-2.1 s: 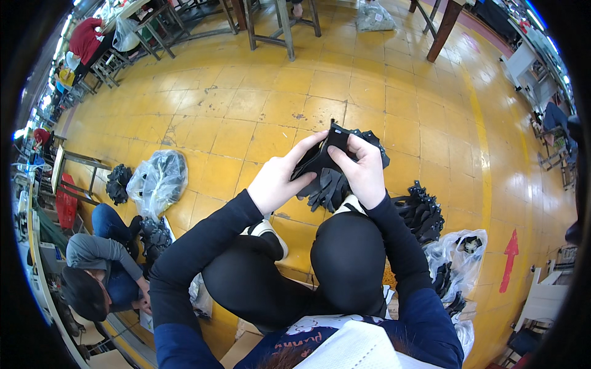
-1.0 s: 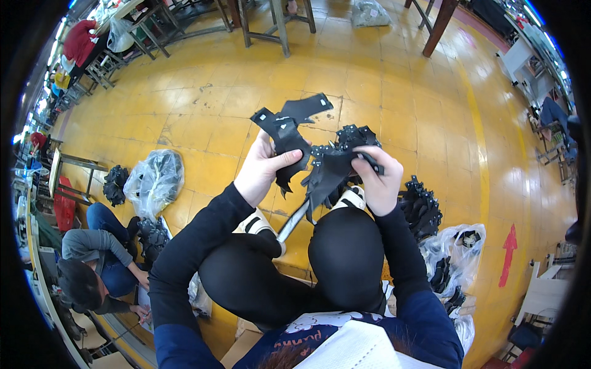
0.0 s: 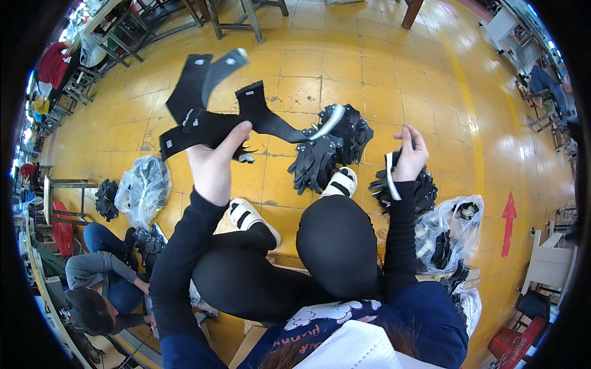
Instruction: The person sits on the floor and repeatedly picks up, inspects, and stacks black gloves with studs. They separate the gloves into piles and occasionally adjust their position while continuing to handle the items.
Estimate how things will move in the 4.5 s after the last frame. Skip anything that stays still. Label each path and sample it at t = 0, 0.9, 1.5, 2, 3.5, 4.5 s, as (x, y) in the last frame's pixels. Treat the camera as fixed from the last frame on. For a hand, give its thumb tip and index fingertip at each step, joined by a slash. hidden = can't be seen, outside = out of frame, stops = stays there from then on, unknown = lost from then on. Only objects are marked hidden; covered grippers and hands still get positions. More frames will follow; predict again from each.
small bunch of black cut pieces: (203, 120) (266, 136) (274, 138) (284, 146) (409, 182) hidden
single black piece with white-backed strap: (392, 173) (343, 166) (340, 167) hidden hidden hidden
left hand: (253, 130)/(246, 123) (281, 139)/(286, 139) (273, 142)/(271, 126) (285, 177)/(283, 135) (282, 199)/(291, 190) (276, 200)/(285, 193)
right hand: (405, 128)/(404, 125) (336, 139)/(343, 136) (329, 178)/(318, 146) (292, 166)/(290, 133) (404, 179)/(425, 169) (381, 185)/(390, 178)

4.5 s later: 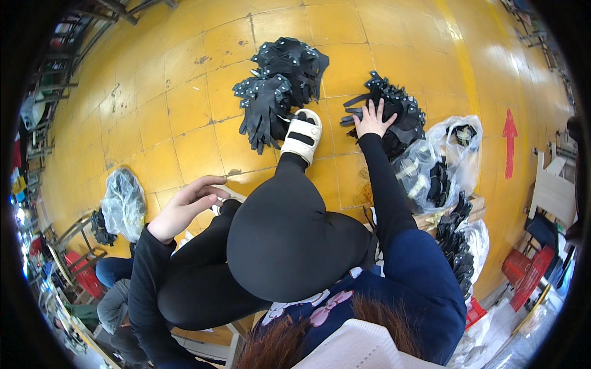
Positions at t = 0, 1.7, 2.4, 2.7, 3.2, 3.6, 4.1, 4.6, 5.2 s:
stack of black studded pieces: (263, 109) (240, 113) (179, 142) (156, 187) (178, 200) stops
single black Y-shaped piece: hidden hidden (246, 109) (246, 109) (246, 109) (246, 109) (243, 102) (245, 104) (241, 98)
left hand: (214, 198)/(224, 182) (258, 126)/(258, 124) (201, 153)/(203, 149) (172, 196)/(175, 194) (193, 209)/(198, 209) (181, 214)/(171, 213) (271, 111)/(252, 111) (259, 116)/(253, 118) (258, 112)/(251, 114)
right hand: (355, 117)/(366, 107) (264, 122)/(264, 127) (282, 137)/(281, 113) (283, 135)/(275, 112) (283, 136)/(275, 117) (311, 87)/(332, 70) (313, 74)/(332, 66) (306, 73)/(312, 68) (307, 74)/(314, 71)

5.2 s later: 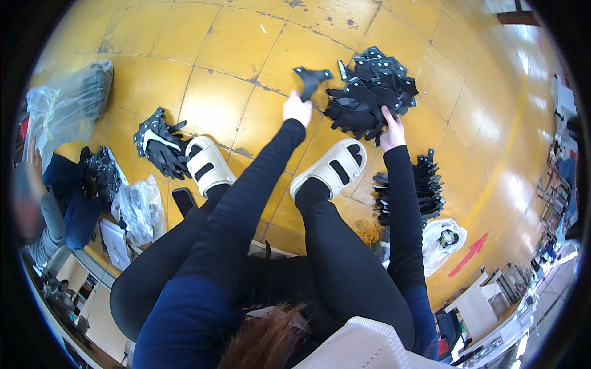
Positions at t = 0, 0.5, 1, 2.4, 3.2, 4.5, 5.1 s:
large pile of black studded pieces: (372, 94) (376, 91) (370, 90) (180, 129) (178, 130) (186, 135) (186, 135)
single black Y-shaped piece: (310, 82) (350, 77) hidden hidden hidden hidden hidden
bundle of black studded straps: (423, 189) (423, 189) (423, 189) hidden hidden (407, 195) (409, 194)
left hand: (308, 101)/(298, 97) (358, 88)/(352, 87) (361, 78)/(346, 67) (173, 144)/(163, 150) (179, 122)/(163, 105) (209, 180)/(215, 167) (239, 167)/(246, 154)
right hand: (384, 108)/(388, 106) (383, 106)/(386, 102) (374, 96)/(374, 91) (196, 129)/(203, 120) (319, 140)/(317, 128) (408, 207)/(416, 213) (420, 214)/(431, 194)

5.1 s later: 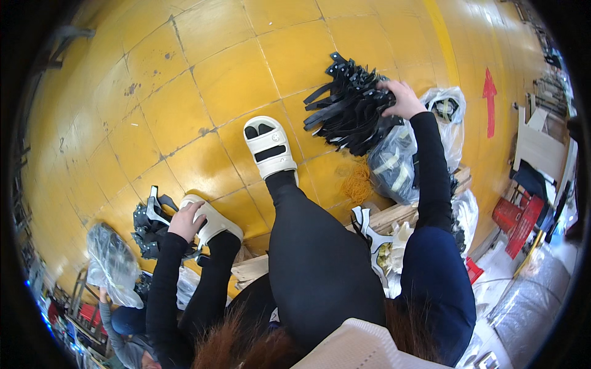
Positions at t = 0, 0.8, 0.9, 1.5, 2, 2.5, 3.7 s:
bundle of black studded straps: (356, 109) (344, 127) (322, 135) (233, 154) (230, 150) stops
single black piece with white-backed strap: hidden hidden hidden hidden (262, 156) (252, 220) (244, 144)
left hand: (204, 217)/(202, 204) (224, 196)/(219, 174) (239, 182)/(225, 140) (233, 162)/(232, 158) (245, 156)/(210, 154) (256, 167)/(249, 144) (238, 165)/(234, 151)
right hand: (387, 115)/(380, 88) (364, 130)/(349, 107) (343, 132)/(323, 108) (226, 134)/(219, 109) (268, 161)/(270, 156) (245, 196)/(242, 197) (277, 97)/(274, 87)

